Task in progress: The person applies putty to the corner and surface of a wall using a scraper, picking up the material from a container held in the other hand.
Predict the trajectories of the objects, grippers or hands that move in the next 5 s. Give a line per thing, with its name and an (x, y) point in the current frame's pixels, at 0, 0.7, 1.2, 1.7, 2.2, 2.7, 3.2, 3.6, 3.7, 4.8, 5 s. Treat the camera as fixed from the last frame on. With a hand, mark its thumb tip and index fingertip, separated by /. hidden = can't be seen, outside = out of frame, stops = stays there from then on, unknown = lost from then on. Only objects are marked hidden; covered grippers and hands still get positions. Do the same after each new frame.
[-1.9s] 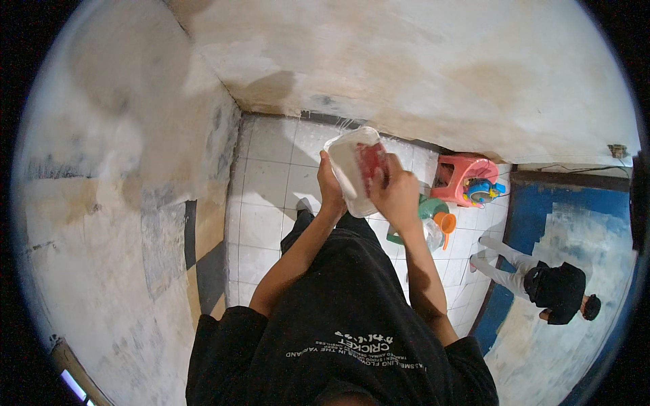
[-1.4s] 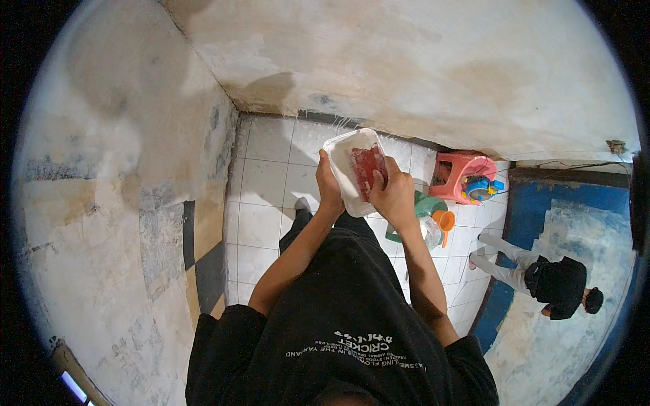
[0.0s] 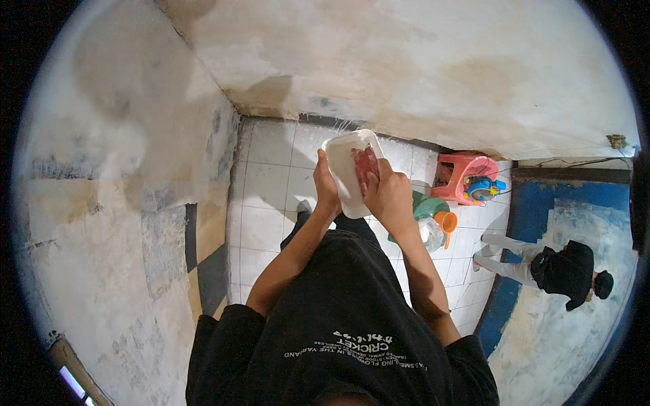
red putty scraper: (366, 170) (354, 172) (348, 173) (351, 173) (355, 171) (362, 168) (371, 158) (356, 141) (352, 141) (344, 142) (354, 156)
right hand: (374, 176)/(377, 173) (365, 177)/(368, 174) (360, 179)/(363, 173) (359, 179)/(363, 173) (363, 174)/(368, 170) (369, 174)/(373, 168) (377, 165)/(382, 161) (366, 152)/(363, 133) (361, 152)/(360, 136) (359, 155)/(359, 142) (367, 165)/(370, 152)

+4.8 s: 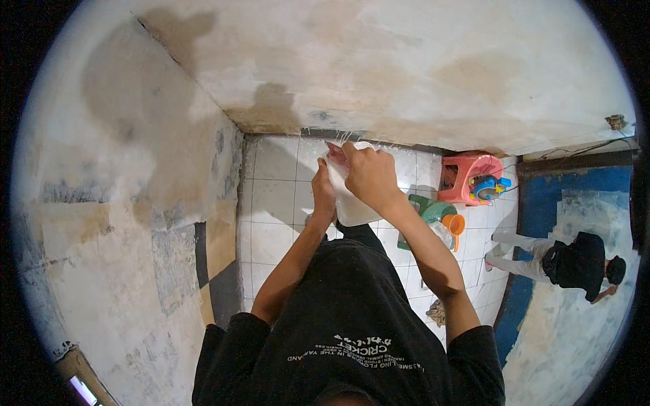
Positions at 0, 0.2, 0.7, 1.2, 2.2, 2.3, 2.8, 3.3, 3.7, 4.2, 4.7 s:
white plastic putty container: (354, 184) (348, 179) (349, 179) (349, 182) (351, 181) (351, 182) (351, 188) (353, 193) (359, 187) (400, 180) (431, 173)
red putty scraper: (337, 156) (348, 169) (354, 176) (364, 177) (350, 179) (356, 174) (355, 180) (353, 184) (364, 178) (412, 171) (439, 163)
left hand: (318, 161)/(339, 158) (310, 160)/(333, 157) (311, 163)/(334, 156) (314, 166)/(335, 160) (315, 166)/(338, 161) (314, 166)/(337, 160) (317, 172)/(344, 166) (319, 176)/(348, 170) (326, 169)/(355, 166) (375, 157)/(398, 158) (409, 155)/(426, 156)
right hand: (353, 168)/(352, 155) (361, 177)/(363, 164) (364, 178)/(368, 176) (374, 182)/(378, 179) (358, 184)/(364, 178) (362, 179)/(369, 174) (358, 188)/(366, 180) (350, 190)/(364, 181) (370, 182)/(376, 180) (413, 175)/(419, 173) (440, 165)/(443, 164)

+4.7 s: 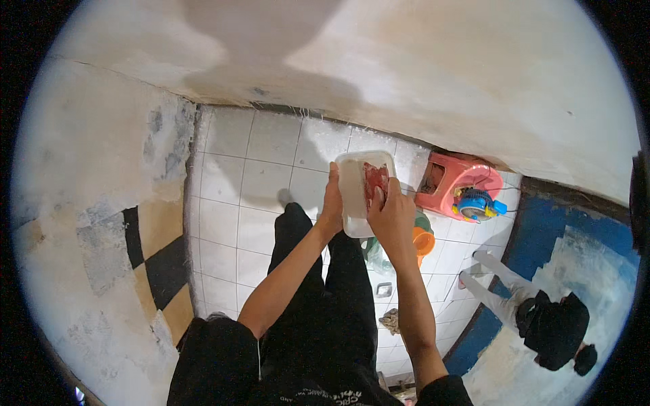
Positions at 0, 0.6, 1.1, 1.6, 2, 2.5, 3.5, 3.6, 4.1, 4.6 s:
white plastic putty container: (367, 194) (367, 161) (371, 148) (360, 162) (344, 187) (344, 191) (346, 195) (351, 195) (378, 184) (418, 179)
red putty scraper: (376, 186) (378, 161) (388, 155) (418, 147) (428, 138) (436, 134) (440, 138) (434, 145) (445, 155) (429, 179)
left hand: (331, 163)/(367, 165) (345, 141)/(362, 146) (351, 129)/(367, 133) (340, 147)/(349, 148) (324, 173)/(332, 172) (324, 179)/(332, 177) (327, 182)/(335, 179) (331, 182)/(340, 179) (357, 169)/(367, 169) (406, 159)/(414, 164)
right hand: (374, 190)/(383, 187) (381, 163)/(386, 161) (399, 162)/(394, 157) (428, 148)/(423, 143) (436, 138)/(427, 133) (448, 139)/(443, 132) (450, 140)/(444, 135) (439, 143)/(434, 140) (453, 162)/(450, 159) (432, 183)/(435, 183)

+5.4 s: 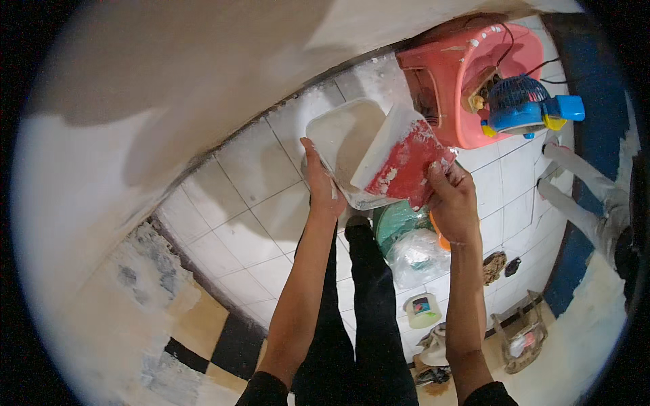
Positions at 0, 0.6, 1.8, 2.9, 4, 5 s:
white plastic putty container: (355, 153) (274, 214) (272, 206) (393, 139) (315, 202) (300, 226)
red putty scraper: (403, 159) (318, 62) (373, 72) (407, 136) (452, 24) (440, 39)
left hand: (304, 140)/(333, 126) (232, 196)/(253, 184) (229, 175)/(253, 173) (340, 99)/(382, 101) (271, 199)/(291, 183) (259, 227)/(276, 208)
right hand: (434, 163)/(421, 160) (313, 68)/(305, 75) (370, 75)/(362, 78) (416, 148)/(425, 134) (479, 26)/(467, 22) (436, 21)/(428, 18)

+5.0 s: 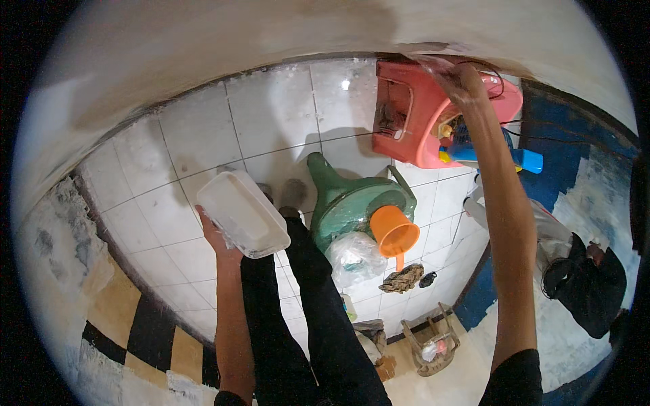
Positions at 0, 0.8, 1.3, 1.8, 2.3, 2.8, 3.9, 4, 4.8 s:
white plastic putty container: (243, 213) (228, 235) (230, 234) (226, 243) (227, 242) (227, 248) (221, 251) (217, 255) (192, 401)
red putty scraper: (437, 69) (443, 73) (450, 81) (415, 79) (380, 74) (392, 67) (381, 46) (369, 66) outside
left hand: (198, 208)/(218, 189) (187, 233)/(203, 216) (187, 233)/(203, 216) (183, 242)/(200, 225) (184, 239)/(200, 221) (184, 245)/(201, 228) (180, 250)/(196, 232) (179, 253)/(194, 234) (125, 387)/(143, 363)
right hand: (442, 54)/(434, 48) (464, 78)/(449, 70) (459, 72)/(450, 67) (403, 81)/(410, 78) (380, 67)/(369, 62) (404, 52)/(395, 49) (393, 48)/(382, 38) (407, 74)/(383, 55) unknown

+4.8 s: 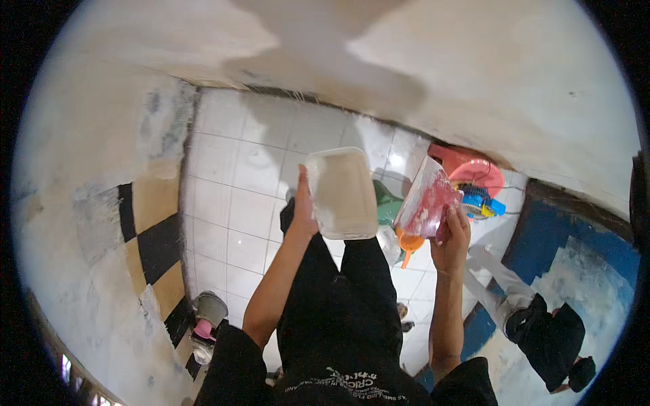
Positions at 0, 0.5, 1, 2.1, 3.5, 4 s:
white plastic putty container: (341, 193) (302, 207) (294, 202) (371, 133) (315, 118) (301, 131)
red putty scraper: (429, 201) (318, 203) (283, 215) (369, 121) (503, 1) outside
left hand: (300, 168)/(329, 166) (241, 181)/(297, 161) (239, 168)/(292, 159) (321, 101)/(364, 101) (260, 104)/(296, 90) (248, 117)/(280, 102)
right hand: (451, 207)/(447, 194) (335, 208)/(342, 178) (300, 222)/(310, 202) (370, 135)/(388, 118) (518, 9)/outside outside

